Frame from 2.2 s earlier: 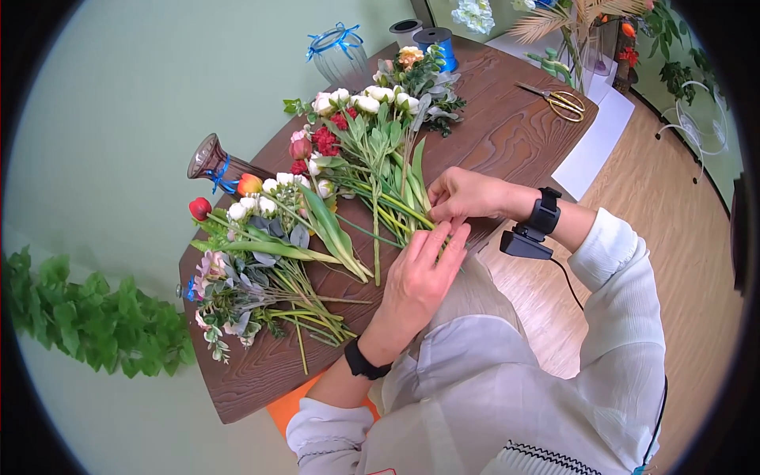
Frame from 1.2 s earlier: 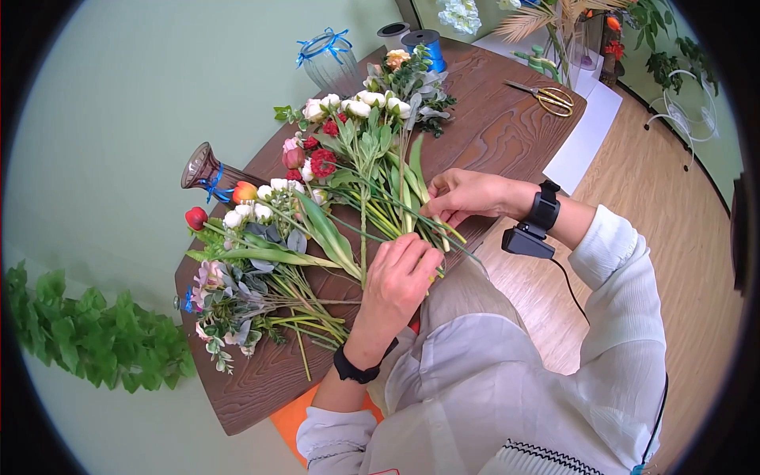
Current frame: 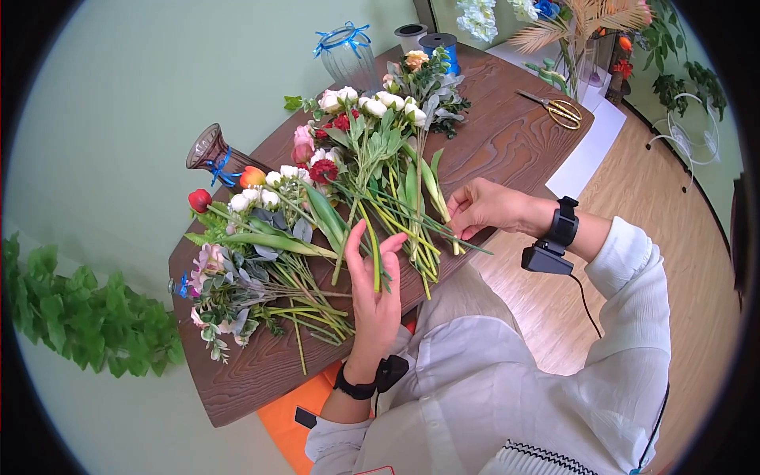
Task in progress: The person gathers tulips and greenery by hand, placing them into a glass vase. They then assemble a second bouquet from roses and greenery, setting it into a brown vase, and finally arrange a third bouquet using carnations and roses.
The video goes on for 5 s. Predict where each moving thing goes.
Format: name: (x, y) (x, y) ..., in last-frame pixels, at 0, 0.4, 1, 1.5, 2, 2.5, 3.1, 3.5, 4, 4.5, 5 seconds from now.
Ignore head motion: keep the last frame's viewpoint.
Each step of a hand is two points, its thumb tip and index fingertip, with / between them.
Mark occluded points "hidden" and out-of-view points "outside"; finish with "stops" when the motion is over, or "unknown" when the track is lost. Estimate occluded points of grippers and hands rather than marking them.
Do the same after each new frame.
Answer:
bunch of yellow and orange tulips: (430, 184) (431, 190) (436, 192) (453, 188) (439, 188) (462, 195) (448, 176) (469, 176) (471, 172) (484, 151) (502, 133)
bunch of red carnations, roses and greenery: (359, 157) (361, 158) (360, 156) (362, 156) (367, 158) (367, 159) (366, 156) (371, 156) (381, 147) stops
left hand: (388, 253)/(366, 223) (391, 243)/(376, 211) (359, 213)/(362, 191) (355, 219)/(361, 198) (364, 217)/(370, 197) (372, 226)/(370, 206) (431, 233)/(393, 184) (413, 239)/(390, 199) (433, 202)/(441, 171) (430, 174)/(429, 172) (482, 158)/(496, 97)
right hand: (451, 233)/(454, 225) (445, 245)/(447, 237) (454, 250)/(455, 238) (469, 236)/(460, 228) (439, 227)/(433, 232) (490, 211)/(473, 222) (475, 188)/(480, 200) (498, 190)/(500, 202) (498, 174)/(499, 190) (508, 130)/(507, 167) (492, 114)/(486, 140)

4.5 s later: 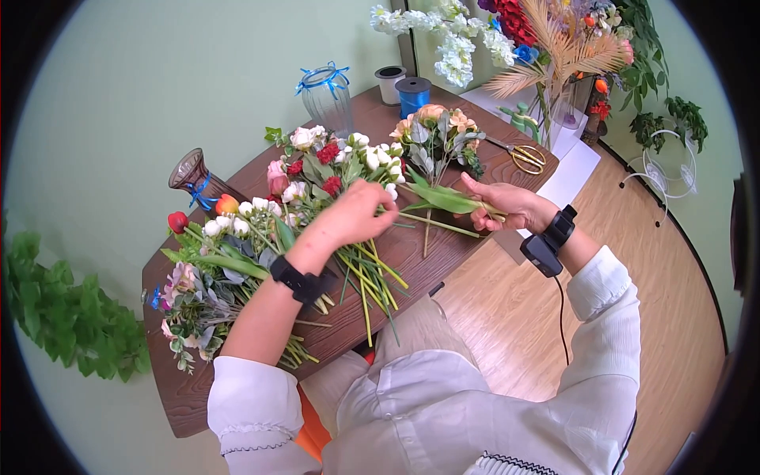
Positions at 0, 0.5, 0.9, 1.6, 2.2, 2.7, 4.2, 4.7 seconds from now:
bunch of yellow and orange tulips: (439, 197) (454, 182) (444, 202) (425, 206) (376, 147) (323, 121) (308, 158) (282, 260)
peach rose bunch with grey-green leaves: (438, 138) (438, 138) (434, 136) (425, 26) (432, 111) (427, 122) (442, 136) (442, 136)
pale pink rose stem: hidden hidden hidden hidden hidden hidden (368, 193) (366, 247)
left hand: (387, 217)/(386, 215) (436, 204)/(450, 149) (441, 211)/(450, 191) (431, 211)/(451, 196) (369, 137)/(367, 127) (301, 99)/(305, 98) (255, 163)/(265, 146) (326, 356)/(288, 352)
right hand: (463, 178)/(461, 213) (446, 164)/(440, 188) (449, 173)/(451, 199) (433, 54)/(429, 62) (449, 125)/(452, 134) (434, 165)/(442, 160) (394, 216)/(361, 223) (342, 266)/(312, 267)

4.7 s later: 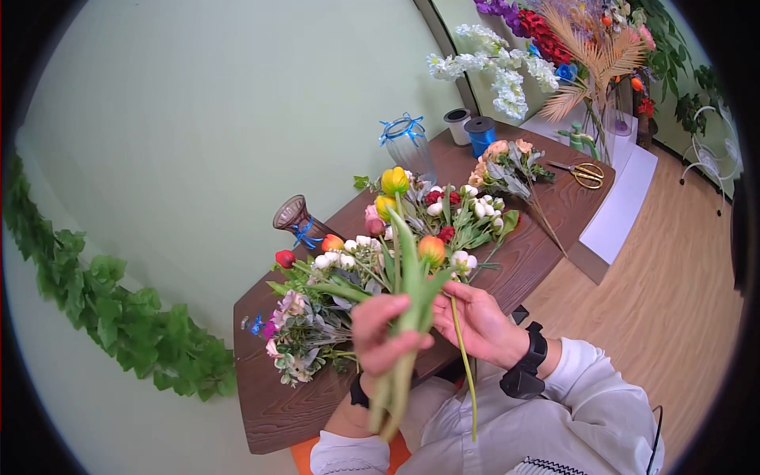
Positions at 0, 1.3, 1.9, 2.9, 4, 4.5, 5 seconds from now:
bunch of yellow and orange tulips: (407, 267) (363, 309) (284, 328) (319, 297) (339, 272) (344, 269) (312, 286)
pale pink rose stem: (463, 264) (362, 251) (311, 253) hidden hidden hidden hidden
red tulip: (285, 259) (285, 259) (285, 259) hidden (314, 185) (324, 190) (284, 192)
orange tulip: (332, 243) hidden hidden (318, 229) (336, 237) (327, 257) (306, 278)
left hand: (438, 342)/(411, 336) (440, 359)/(429, 339) (346, 344)/(335, 340) (358, 301)/(348, 296) (373, 296)/(364, 280) (384, 302)/(364, 277) (379, 308)/(341, 289)
right hand: (444, 281)/(421, 283) (350, 314)/(344, 316) (380, 293)/(394, 272) (389, 304)/(376, 275) (377, 307)/(366, 260) (380, 318)/(356, 271) (370, 318)/(346, 261)

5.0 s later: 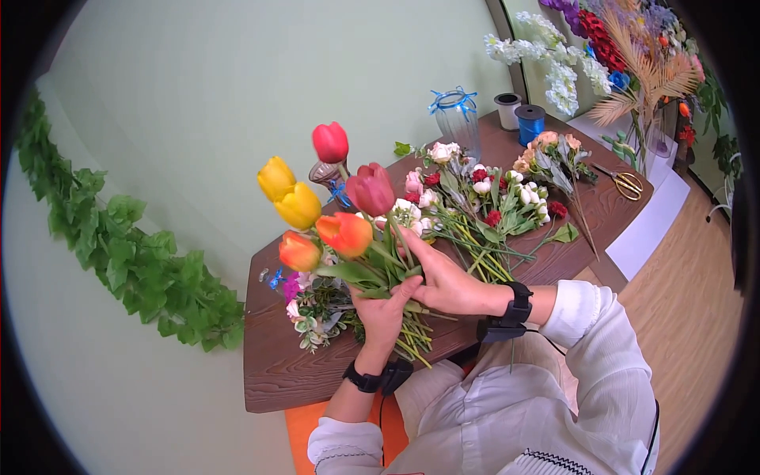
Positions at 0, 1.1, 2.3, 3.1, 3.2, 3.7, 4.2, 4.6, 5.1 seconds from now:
bunch of yellow and orange tulips: (350, 243) (353, 238) (333, 226) (167, 327) (177, 329) (210, 322) (257, 312) (272, 307) (243, 345)
peach rose bunch with grey-green leaves: (555, 162) (555, 162) (555, 162) (532, 121) (524, 121) (488, 144) (494, 154) stops
pale pink rose stem: hidden (335, 278) (307, 256) (150, 345) (159, 347) (197, 333) (242, 334) (256, 329) (240, 372)
red tulip: (330, 142) (415, 118) (349, 102) (107, 199) (121, 210) (199, 217) (264, 211) (279, 216) (204, 245)
orange tulip: (346, 234) (325, 228) (284, 213) (113, 316) (123, 318) (168, 308) (219, 301) (239, 297) (206, 355)
green fern sprig: (320, 235) (320, 235) (320, 235) (320, 235) (320, 235) (320, 235) (327, 236) (309, 241) (270, 222)
left hand: (417, 276)/(380, 251) (410, 251)/(388, 230) (383, 238)/(360, 221) (193, 321)/(173, 302) (201, 328)/(182, 308) (242, 333)/(225, 306) (300, 340)/(281, 312) (316, 324)/(306, 311) (294, 341)/(267, 327)
right hand: (407, 286)/(392, 221) (419, 282)/(410, 213) (483, 240)/(483, 219) (555, 180)/(554, 164) (544, 177)/(541, 161) (407, 196)/(406, 192) (364, 275)/(369, 280) (354, 286)/(355, 280) (312, 261)/(314, 256)

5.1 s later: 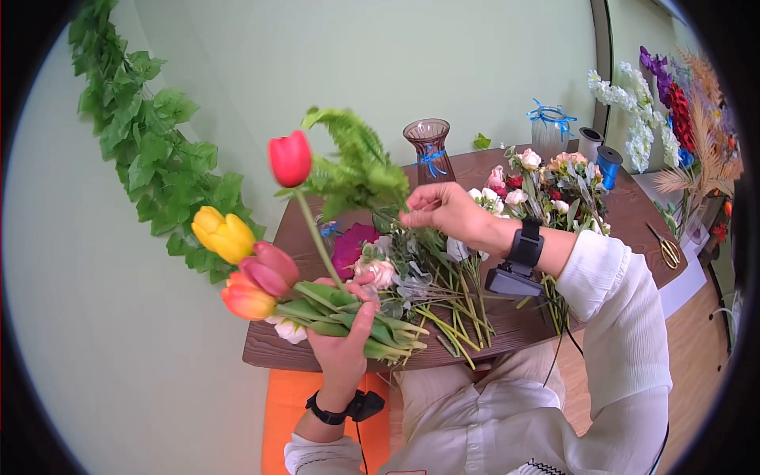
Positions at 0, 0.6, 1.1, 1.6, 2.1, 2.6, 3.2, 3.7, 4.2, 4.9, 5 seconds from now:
bunch of yellow and orange tulips: (303, 294) (362, 110) (499, 50) (553, 20) (563, 33) (558, 48) (557, 45) (552, 50) (556, 70) (554, 85) (555, 84)
pale pink rose stem: (289, 328) (322, 132) (478, 45) (546, 17) (555, 31) (550, 46) (549, 42) (541, 52) (547, 79) (538, 91) (538, 91)
red tulip: (290, 159) outside (577, 14) (610, 1) (606, 16) (595, 28) (589, 20) (587, 29) (600, 63) (592, 87) (592, 86)
orange tulip: (248, 296) (313, 70) (486, 10) outside (553, 12) (548, 28) (548, 23) (545, 31) (553, 64) (561, 88) (560, 88)
green fern sprig: (350, 164) (380, 40) (506, 6) outside (571, 5) (565, 21) (561, 18) (560, 26) (568, 53) (553, 60) (553, 60)
left hand: (372, 305)/(342, 280) (415, 148)/(402, 124) (524, 89)/(515, 72) (575, 48)/(565, 34) (577, 58)/(569, 45) (571, 71)/(563, 60) (567, 66)/(560, 57) (566, 75)/(552, 61) (571, 102)/(562, 91) (552, 108)/(541, 91) (551, 106)/(540, 90)
right hand: (404, 220)/(407, 215) (408, 110)/(399, 106) (505, 74)/(494, 68) (566, 37)/(554, 31) (575, 52)/(565, 44) (571, 69)/(561, 63) (564, 121)/(572, 92) (558, 109)/(554, 102) (563, 110)/(561, 94) (570, 108)/(568, 103) (567, 108)/(565, 101)

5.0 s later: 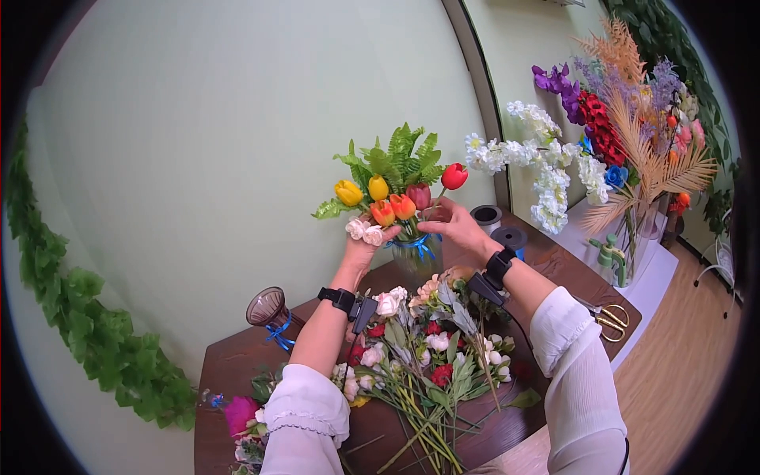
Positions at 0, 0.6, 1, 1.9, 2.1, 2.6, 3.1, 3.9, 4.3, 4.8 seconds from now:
pale pink rose stem: (365, 232) (373, 237) (367, 239) (399, 237) (379, 252) stops
red tulip: (454, 177) (445, 177) (448, 176) (437, 166) stops
green fern sprig: (398, 160) (394, 164) (392, 164) (384, 165) (375, 176) stops
white rose bunch with grey leaves: (323, 387) (323, 387) (323, 387) (323, 387) (323, 387) (323, 387) (323, 387) (323, 387) (315, 383) (323, 346)
left hand: (401, 230)/(389, 207) (403, 232)/(392, 215) (395, 235)/(390, 213) (373, 232)/(374, 222) (339, 228)/(337, 218) (296, 290)/(299, 251) outside outside outside/(308, 471) outside/(304, 472)
right hand: (421, 225)/(423, 210) (412, 227)/(415, 211) (419, 226)/(416, 212) (417, 223)/(417, 202) (429, 233)/(433, 210) (446, 324)/(447, 317) (441, 468)/(439, 457) (335, 469)/(351, 458) (325, 466)/(336, 463) (323, 460)/(336, 458)

